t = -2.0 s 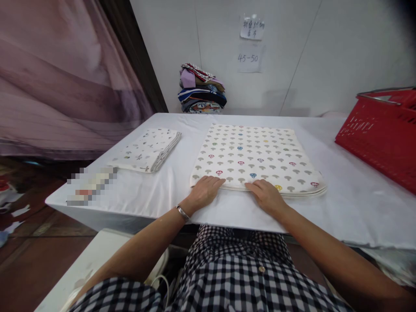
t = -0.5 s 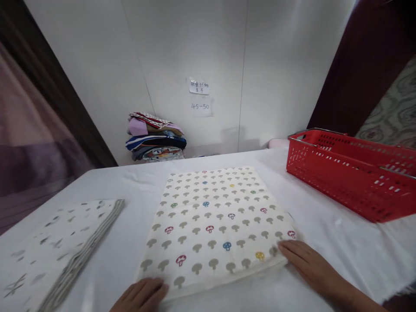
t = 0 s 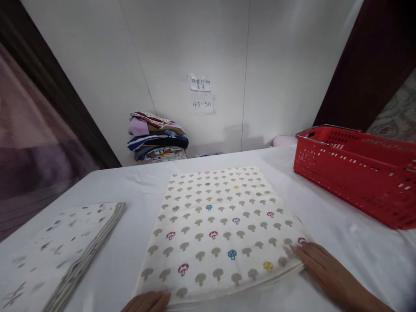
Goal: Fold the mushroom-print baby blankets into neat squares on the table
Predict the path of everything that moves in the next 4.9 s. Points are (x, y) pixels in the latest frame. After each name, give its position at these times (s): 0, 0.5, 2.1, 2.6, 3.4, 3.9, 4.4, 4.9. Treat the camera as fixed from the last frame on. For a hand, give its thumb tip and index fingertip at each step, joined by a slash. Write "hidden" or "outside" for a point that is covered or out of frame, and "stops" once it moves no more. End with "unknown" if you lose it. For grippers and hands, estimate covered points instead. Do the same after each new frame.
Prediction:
white mushroom-print baby blanket: (220, 221) (223, 197) (221, 249) (218, 219) (215, 218) stops
right hand: (308, 267)/(294, 251) (281, 178)/(273, 176) (321, 251)/(300, 237) (257, 182)/(252, 182) (250, 181)/(246, 180) (245, 181)/(248, 181) (261, 187)/(262, 184) (267, 191)/(269, 190)

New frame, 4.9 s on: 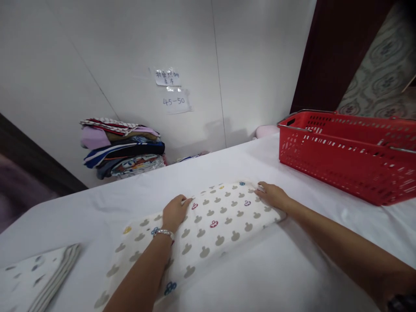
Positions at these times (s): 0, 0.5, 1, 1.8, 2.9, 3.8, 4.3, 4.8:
white mushroom-print baby blanket: (203, 231) (203, 230) (203, 230) (204, 231) (213, 224) (209, 227) (214, 232) (221, 252)
left hand: (190, 198)/(187, 202) (190, 197)/(188, 202) (190, 197)/(188, 202) (190, 198)/(189, 202) (153, 219)/(151, 222) (124, 276)/(120, 279) (110, 296)/(109, 282) outside
right hand: (256, 191)/(258, 188) (245, 180)/(248, 184) (247, 181)/(250, 184) (232, 196)/(230, 185) (232, 202)/(229, 190) (231, 200)/(228, 190) (233, 248)/(223, 231) (255, 257)/(240, 245)

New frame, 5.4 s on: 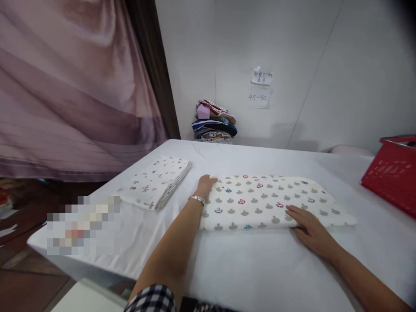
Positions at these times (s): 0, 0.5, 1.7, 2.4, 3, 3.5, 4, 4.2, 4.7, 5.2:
white mushroom-print baby blanket: (270, 202) (255, 202) (252, 203) (252, 205) (253, 202) (271, 201) (276, 198) (276, 196) (277, 198) (273, 201)
left hand: (216, 180)/(214, 181) (215, 177)/(214, 178) (208, 179)/(208, 178) (208, 178)/(206, 174) (211, 177)/(205, 174) (231, 188)/(227, 185) (228, 188)/(226, 185) (227, 189)/(222, 182) (228, 192)/(225, 186) (227, 194)/(234, 186)
right hand: (297, 227)/(286, 212) (258, 184)/(254, 177) (254, 177)/(255, 176) (304, 181)/(312, 178) (319, 195)/(326, 197) (310, 178)/(312, 174) (268, 245)/(260, 226) (262, 230)/(253, 224) (249, 187)/(239, 180) (248, 187)/(244, 186)

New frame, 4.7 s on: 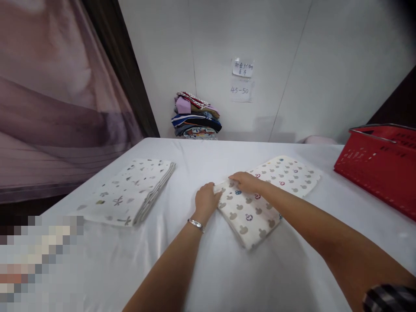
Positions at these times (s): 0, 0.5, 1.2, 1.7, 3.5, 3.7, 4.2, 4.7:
white mushroom-print baby blanket: (268, 192) (265, 197) (268, 188) (268, 191) (290, 183) (289, 182) (300, 193) (304, 196)
left hand: (219, 192)/(215, 186) (218, 195)/(224, 186) (215, 186)/(214, 184) (215, 189)/(214, 186) (255, 184)/(251, 185) (253, 184)/(247, 183) (264, 207)/(256, 200) (256, 208)/(254, 210)
right hand: (239, 184)/(228, 178) (238, 184)/(234, 183) (233, 195)/(228, 185) (258, 239)/(245, 226) unknown

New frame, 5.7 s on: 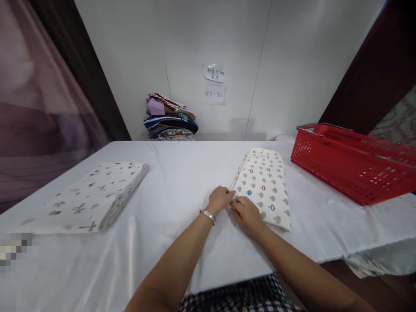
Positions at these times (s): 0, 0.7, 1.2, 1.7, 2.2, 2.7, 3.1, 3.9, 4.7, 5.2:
right hand: (234, 209)/(229, 207) (235, 210)/(229, 208) (246, 187)/(240, 188) (241, 183)/(236, 183) (240, 181)/(235, 182) (239, 182)/(234, 184) (244, 176)/(237, 177) (246, 172)/(242, 175) (245, 172)/(243, 176) unknown

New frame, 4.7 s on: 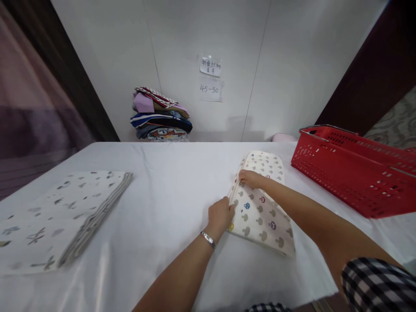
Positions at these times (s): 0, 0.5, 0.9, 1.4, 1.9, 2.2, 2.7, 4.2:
left hand: (233, 206)/(228, 206) (233, 205)/(228, 206) (232, 205)/(230, 200) (234, 206)/(235, 200) stops

